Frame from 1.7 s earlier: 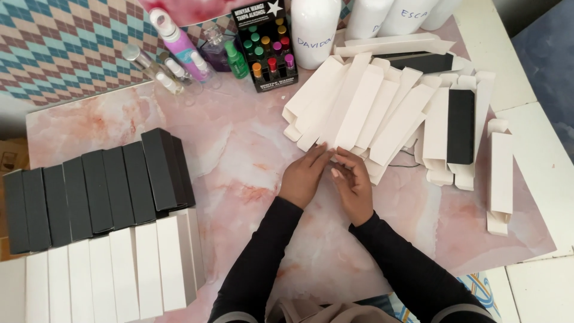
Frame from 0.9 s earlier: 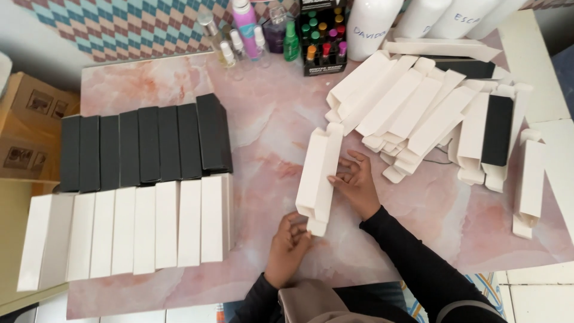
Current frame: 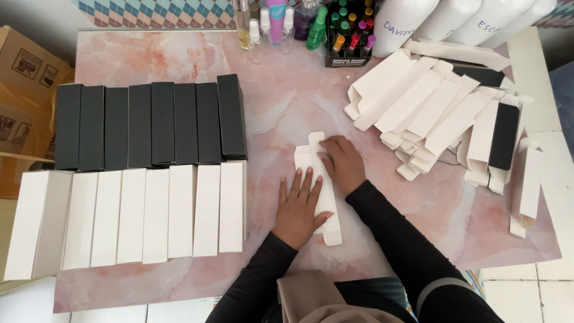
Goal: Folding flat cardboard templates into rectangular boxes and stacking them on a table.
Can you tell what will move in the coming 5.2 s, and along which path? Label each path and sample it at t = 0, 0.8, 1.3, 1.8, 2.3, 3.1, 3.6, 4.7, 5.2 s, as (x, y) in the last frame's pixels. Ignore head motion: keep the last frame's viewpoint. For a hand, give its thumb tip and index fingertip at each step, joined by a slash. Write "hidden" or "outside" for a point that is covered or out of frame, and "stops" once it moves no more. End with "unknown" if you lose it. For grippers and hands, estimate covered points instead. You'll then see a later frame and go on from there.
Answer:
white cardboard box: (317, 187) (320, 184) (322, 187) (331, 189) (331, 196) (331, 197) (333, 195) (331, 186) (338, 187)
left hand: (332, 212)/(320, 178) (335, 209)/(321, 175) (334, 208)/(325, 179) (324, 179)/(307, 147) (328, 181)/(311, 151) (318, 160)/(316, 157) (327, 167)/(316, 159) (325, 178)/(314, 149) (346, 208)/(329, 155)
right hand: (321, 153)/(321, 144) (320, 165)/(317, 156) (331, 157)/(334, 160) (336, 159)/(341, 144) (333, 163)/(330, 160) (330, 164)/(329, 164) (334, 164)/(338, 171) (351, 160)/(343, 161) (343, 167)/(342, 150)

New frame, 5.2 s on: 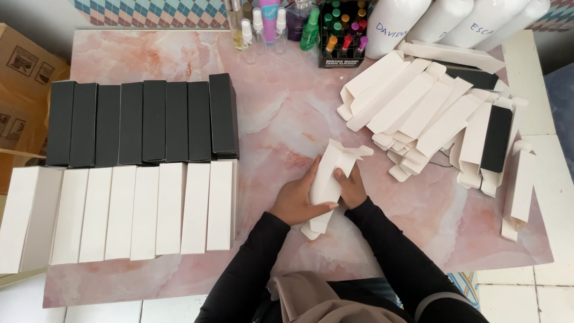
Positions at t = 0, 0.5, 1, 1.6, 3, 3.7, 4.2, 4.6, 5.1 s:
white cardboard box: (329, 186) (324, 179) (311, 167) (325, 175) (315, 199) (319, 199) (323, 207) stops
left hand: (335, 207)/(320, 154) (316, 182)/(317, 193) (294, 165)/(289, 143) (313, 195)/(300, 158) (314, 177)/(302, 151) (312, 173)/(307, 158) (318, 177)/(316, 167) (319, 175)/(314, 178) (318, 178)/(314, 180)
right hand: (335, 167)/(335, 149) (327, 165)/(338, 159) (319, 172)/(325, 151) (317, 202)/(332, 164) (326, 171)/(330, 182) (329, 168)/(330, 177) (329, 172)/(326, 171) stops

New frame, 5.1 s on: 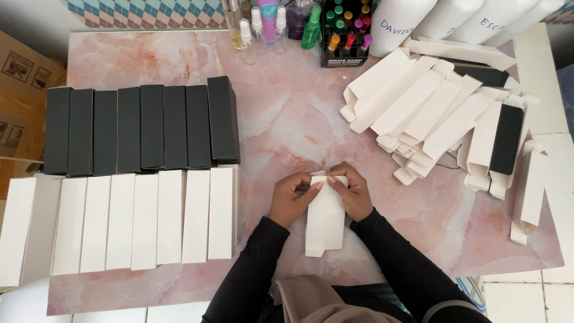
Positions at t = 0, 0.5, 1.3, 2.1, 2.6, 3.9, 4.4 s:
white cardboard box: (326, 214) (324, 214) (317, 201) (320, 196) (326, 201) (325, 202) (299, 193)
left hand: (319, 185)/(316, 186) (318, 182)/(315, 187) (298, 186)/(295, 160) (329, 214)/(319, 191) (329, 219)/(327, 198) (326, 218)/(327, 213) (305, 212)/(283, 180)
right hand: (331, 176)/(329, 175) (332, 175)/(330, 175) (326, 209)/(332, 190) (331, 214)/(328, 190) (337, 218)/(334, 197) (330, 220)/(330, 211) (339, 220)/(365, 193)

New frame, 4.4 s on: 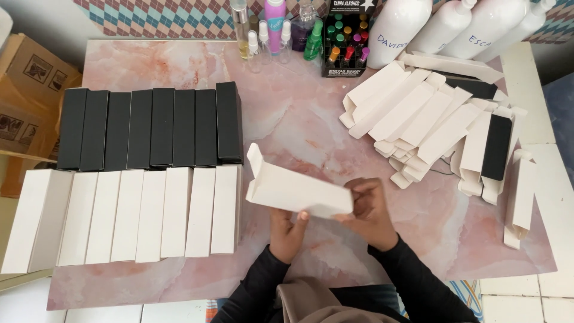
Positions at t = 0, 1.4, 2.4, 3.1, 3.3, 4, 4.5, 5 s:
white cardboard box: (300, 190) (321, 203) (316, 188) (314, 188) (312, 189) (317, 189) stops
left hand: (305, 209)/(284, 178) (322, 219)/(312, 207) (322, 231)/(312, 192) (319, 229)/(312, 189) (318, 231)/(307, 190) (321, 230)/(306, 191) (319, 228)/(306, 190) (318, 228)/(315, 191)
right hand: (337, 216)/(361, 192) (330, 214)/(330, 211) (324, 178)/(335, 148) (311, 151)/(319, 145) (325, 145)/(326, 139) (319, 150)/(321, 145) (317, 198)/(323, 149) (318, 147)/(321, 146)

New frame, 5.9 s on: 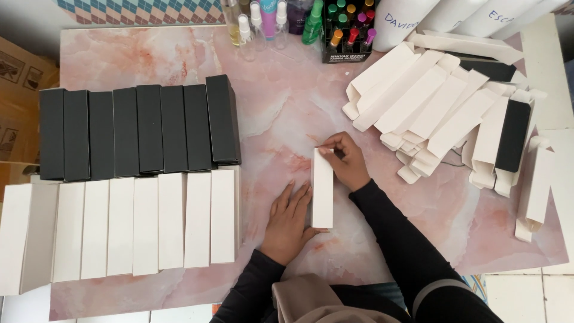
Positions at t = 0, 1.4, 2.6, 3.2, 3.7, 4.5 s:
white cardboard box: (323, 188) (327, 190) (325, 192) (326, 181) (233, 222) (51, 236)
left hand: (326, 229)/(311, 189) (325, 233)/(313, 189) (328, 234)/(313, 188) (321, 224)/(325, 207) (219, 292)/(220, 295) (96, 275)/(21, 300)
right hand: (320, 149)/(324, 143) (332, 173)/(343, 140) (318, 184)/(325, 150) (336, 144)/(335, 140) (249, 185)/(245, 165) (48, 226)/(31, 203)

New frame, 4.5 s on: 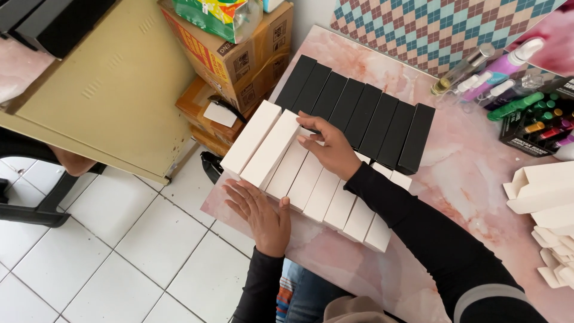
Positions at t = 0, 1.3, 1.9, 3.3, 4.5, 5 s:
white cardboard box: (272, 149) (302, 151) stops
flat white cardboard box template: (556, 193) (556, 193) (556, 193) (496, 230) (450, 248) (444, 248)
left hand: (288, 195)/(240, 180) (522, 286)/(536, 251) (543, 284)/(549, 251) (542, 237)/(511, 195) (487, 252)/(488, 227) (480, 247)/(486, 226)
right hand: (298, 140)/(296, 120) (498, 253)/(499, 241) (522, 260)/(522, 252) (500, 289)/(499, 274) (476, 257)/(493, 250) (489, 221)/(496, 224)

